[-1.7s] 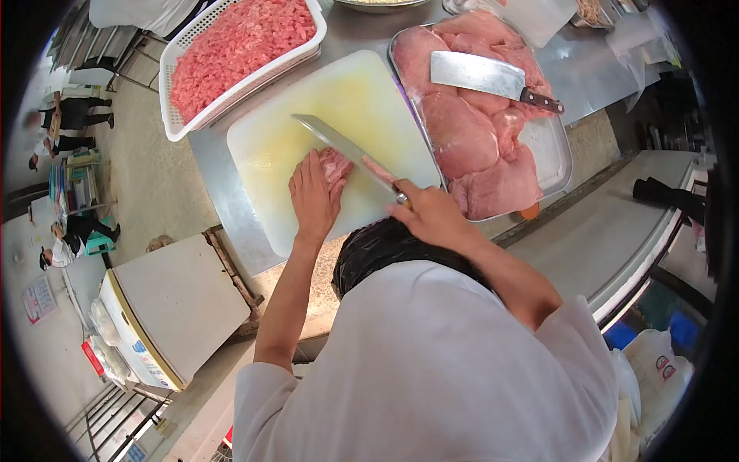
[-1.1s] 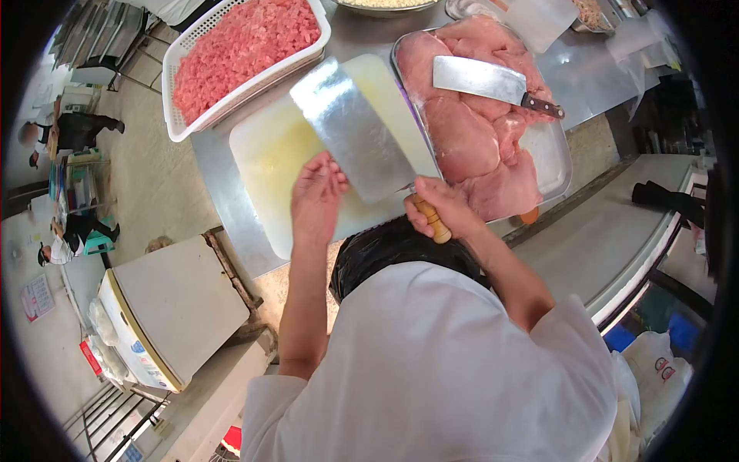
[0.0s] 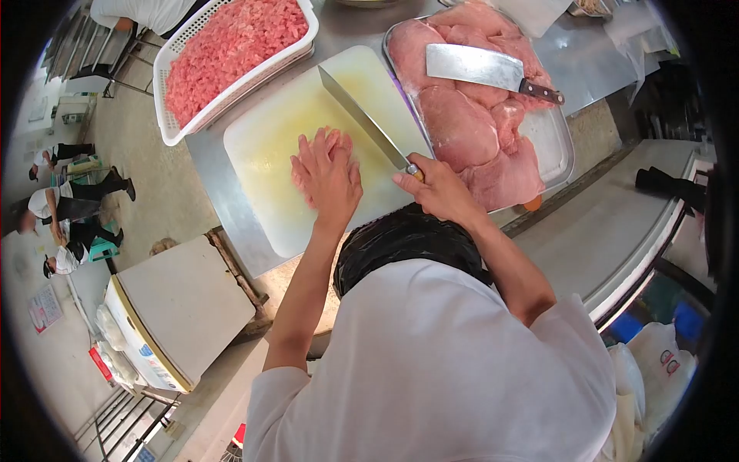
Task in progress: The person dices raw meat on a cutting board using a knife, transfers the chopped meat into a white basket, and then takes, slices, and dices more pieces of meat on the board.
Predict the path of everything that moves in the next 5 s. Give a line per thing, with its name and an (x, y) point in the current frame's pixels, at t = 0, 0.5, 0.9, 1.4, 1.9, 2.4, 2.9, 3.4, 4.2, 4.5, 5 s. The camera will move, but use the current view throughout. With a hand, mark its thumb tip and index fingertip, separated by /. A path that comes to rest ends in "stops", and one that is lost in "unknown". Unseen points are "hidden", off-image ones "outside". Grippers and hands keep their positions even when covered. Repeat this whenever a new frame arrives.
cleaver with light wooden handle: (364, 119) (353, 126) (337, 147) (342, 142) (328, 131) (311, 121) (316, 130) (305, 134) (305, 136) (288, 140) (294, 141)
left hand: (350, 165)/(340, 138) (340, 170)/(312, 141) (334, 183)/(303, 151) (334, 159)/(318, 139) (340, 154)/(328, 144) (329, 150)/(323, 142) (328, 154)/(321, 145) (325, 153)/(319, 148) (318, 160)/(308, 153) (318, 161)/(309, 153) (326, 162)/(309, 152)
right hand: (396, 178)/(408, 178) (389, 183)/(401, 177) (387, 189)/(394, 172) (396, 187)/(407, 181) (374, 174)/(384, 175) (352, 160)/(367, 171) (360, 167)/(377, 177) (352, 167)/(376, 180) (350, 168)/(370, 178) (330, 166)/(345, 166) (333, 170)/(349, 173)

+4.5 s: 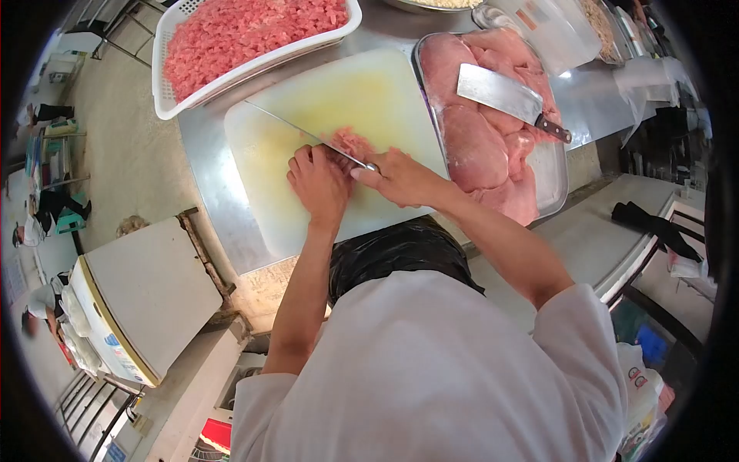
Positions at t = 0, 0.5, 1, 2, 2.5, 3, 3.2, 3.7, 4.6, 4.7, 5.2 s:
cleaver with light wooden handle: (309, 135) (316, 137) (326, 135) (312, 138) (317, 140) (354, 143) (360, 160) (336, 148) (338, 140) (343, 141) (331, 141)
bunch of cut raw meat pieces: (346, 150) (347, 150) (352, 153) (351, 152) (350, 158) (353, 155) (355, 154) (362, 149) (360, 149) (363, 149) (366, 151)
left hand: (333, 161)/(324, 151) (340, 162)/(324, 150) (337, 161)/(333, 152) (330, 163)/(328, 158) (338, 169)/(324, 156) (347, 181)/(315, 154) (331, 165)/(317, 154) (336, 162)/(324, 155) (318, 160)/(305, 148) (332, 161)/(321, 147) (341, 163)/(336, 155)
right hand: (355, 172)/(364, 171) (359, 176)/(368, 180) (365, 182)/(376, 193) (354, 178)/(367, 187) (362, 180)/(372, 189) (402, 199)/(408, 207) (417, 217)/(425, 227) (385, 197)/(398, 209) (378, 188)/(390, 197) (385, 191)/(396, 203) (372, 188)/(381, 191)

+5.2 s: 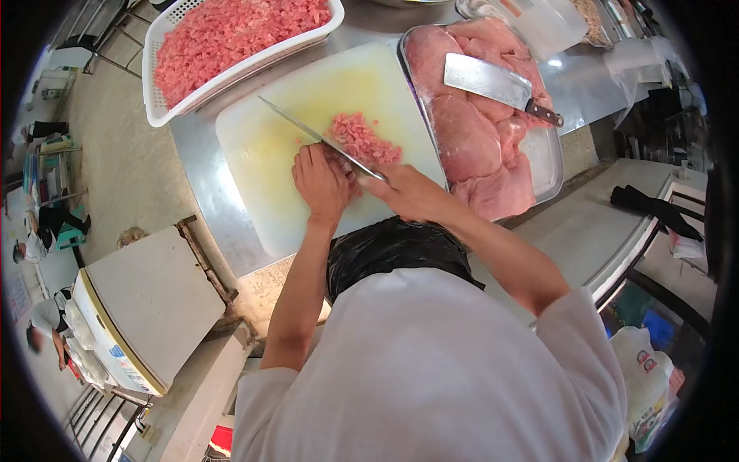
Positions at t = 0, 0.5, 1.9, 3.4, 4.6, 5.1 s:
cleaver with light wooden handle: (320, 137) (307, 133) (321, 139) (311, 138) (304, 153) (319, 167)
left hand: (332, 160)/(327, 151) (331, 157)/(327, 152) (347, 192)/(315, 157) (321, 154)/(315, 147) (303, 164)/(302, 157) (302, 166)/(299, 161)
right hand: (363, 181)/(373, 184) (347, 175)/(364, 186) (368, 181)/(378, 198) (346, 189)/(354, 197) (356, 190)/(372, 195) (378, 208)/(393, 209)

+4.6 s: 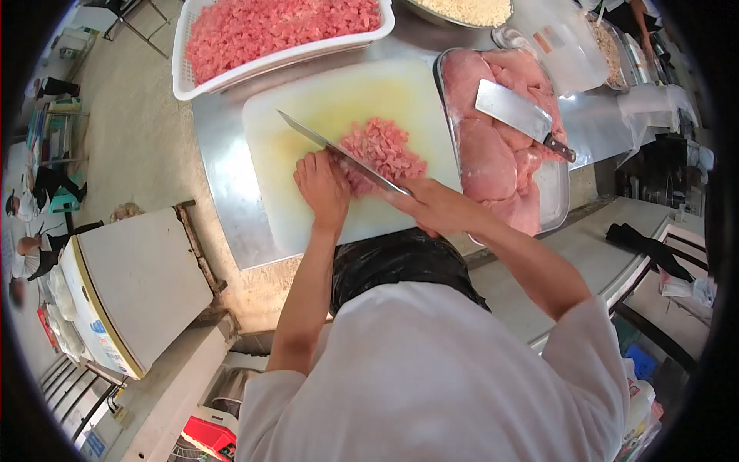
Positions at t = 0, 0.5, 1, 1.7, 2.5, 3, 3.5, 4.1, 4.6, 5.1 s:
cleaver with light wooden handle: (339, 152) (353, 169) (332, 152) (326, 159) (330, 175) (296, 152) (298, 162) (293, 162) (341, 148) (314, 148)
left hand: (330, 163)/(330, 157) (330, 166)/(327, 160) (327, 170)/(324, 165) (328, 178)/(323, 173) (326, 187)/(319, 177) (333, 191)/(330, 181) (328, 197)/(327, 190) (326, 197)/(324, 192) (314, 146)/(314, 139) (303, 168)/(295, 162)
right hand: (388, 197)/(398, 204) (408, 217)/(417, 221) (378, 194)/(391, 207) (374, 206)/(390, 215) (385, 225)/(397, 226) (341, 188)/(355, 198) (341, 199)/(351, 202) (341, 202)/(350, 209) (386, 188)/(394, 197) (375, 203)/(380, 190)

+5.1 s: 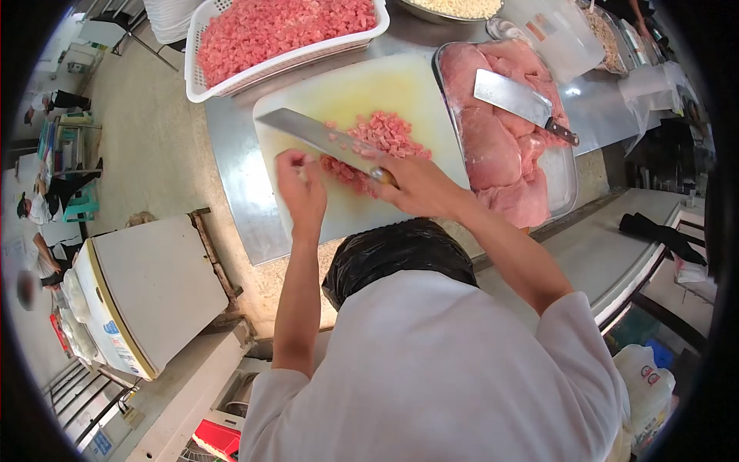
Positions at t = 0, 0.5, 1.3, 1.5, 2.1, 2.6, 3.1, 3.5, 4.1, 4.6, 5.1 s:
cleaver with light wooden handle: (320, 137) (383, 180) (453, 149) (427, 148) (420, 150) (308, 37) (403, 144) (443, 161) (343, 135) (376, 137) (366, 139)
bunch of cut raw meat pieces: (379, 141) (393, 138) (393, 146) (392, 141) (393, 132) (268, 3) hidden hidden hidden hidden hidden
left hand: (311, 158)/(303, 154) (352, 132)/(338, 102) (426, 177)/(411, 133) (437, 165)/(413, 126) (432, 148)/(414, 113) (298, 8)/outside (281, 64)/(280, 66) (386, 151)/(382, 116) (295, 19)/(283, 13) (347, 47)/(325, 31) (394, 159)/(378, 143)
right hand: (380, 187)/(384, 176) (438, 225)/(439, 209) (477, 213)/(469, 206) (446, 211)/(441, 214) (438, 221)/(429, 219) (329, 70)/(325, 86) (434, 217)/(426, 211) (461, 226)/(455, 224) (397, 207)/(393, 206) (421, 199)/(425, 173) (531, 149)/(534, 144)

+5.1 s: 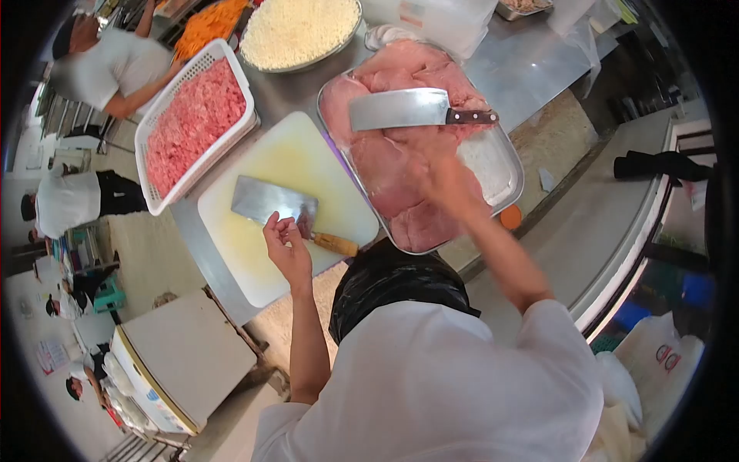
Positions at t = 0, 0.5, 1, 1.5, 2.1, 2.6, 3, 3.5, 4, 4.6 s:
cleaver with dark riveted handle: (400, 109) (405, 114) (451, 194) (462, 181) (448, 181) (434, 178) (444, 169) (428, 158) (447, 172) (449, 174)
flat slice of raw meat: (425, 225) (425, 225) (425, 225) (425, 225) (425, 225) (425, 225) (425, 225) (425, 225) (456, 216) (439, 231)
left hand: (291, 224)/(277, 214) (316, 254)/(311, 246) (412, 253)/(408, 249) (441, 165)/(441, 174) (418, 167)/(425, 176) (405, 166)/(410, 170) (405, 158)/(409, 163) (391, 162)/(395, 168) (422, 242)/(409, 252) (416, 166)/(421, 169)
right hand: (411, 163)/(414, 156) (461, 137)/(464, 119) (516, 200)/(524, 187) (497, 166)/(490, 162) (486, 169)/(475, 156) (459, 167)/(464, 148) (476, 155)/(474, 145) (444, 142)/(448, 131) (492, 144)/(492, 132) (478, 160)/(486, 139)

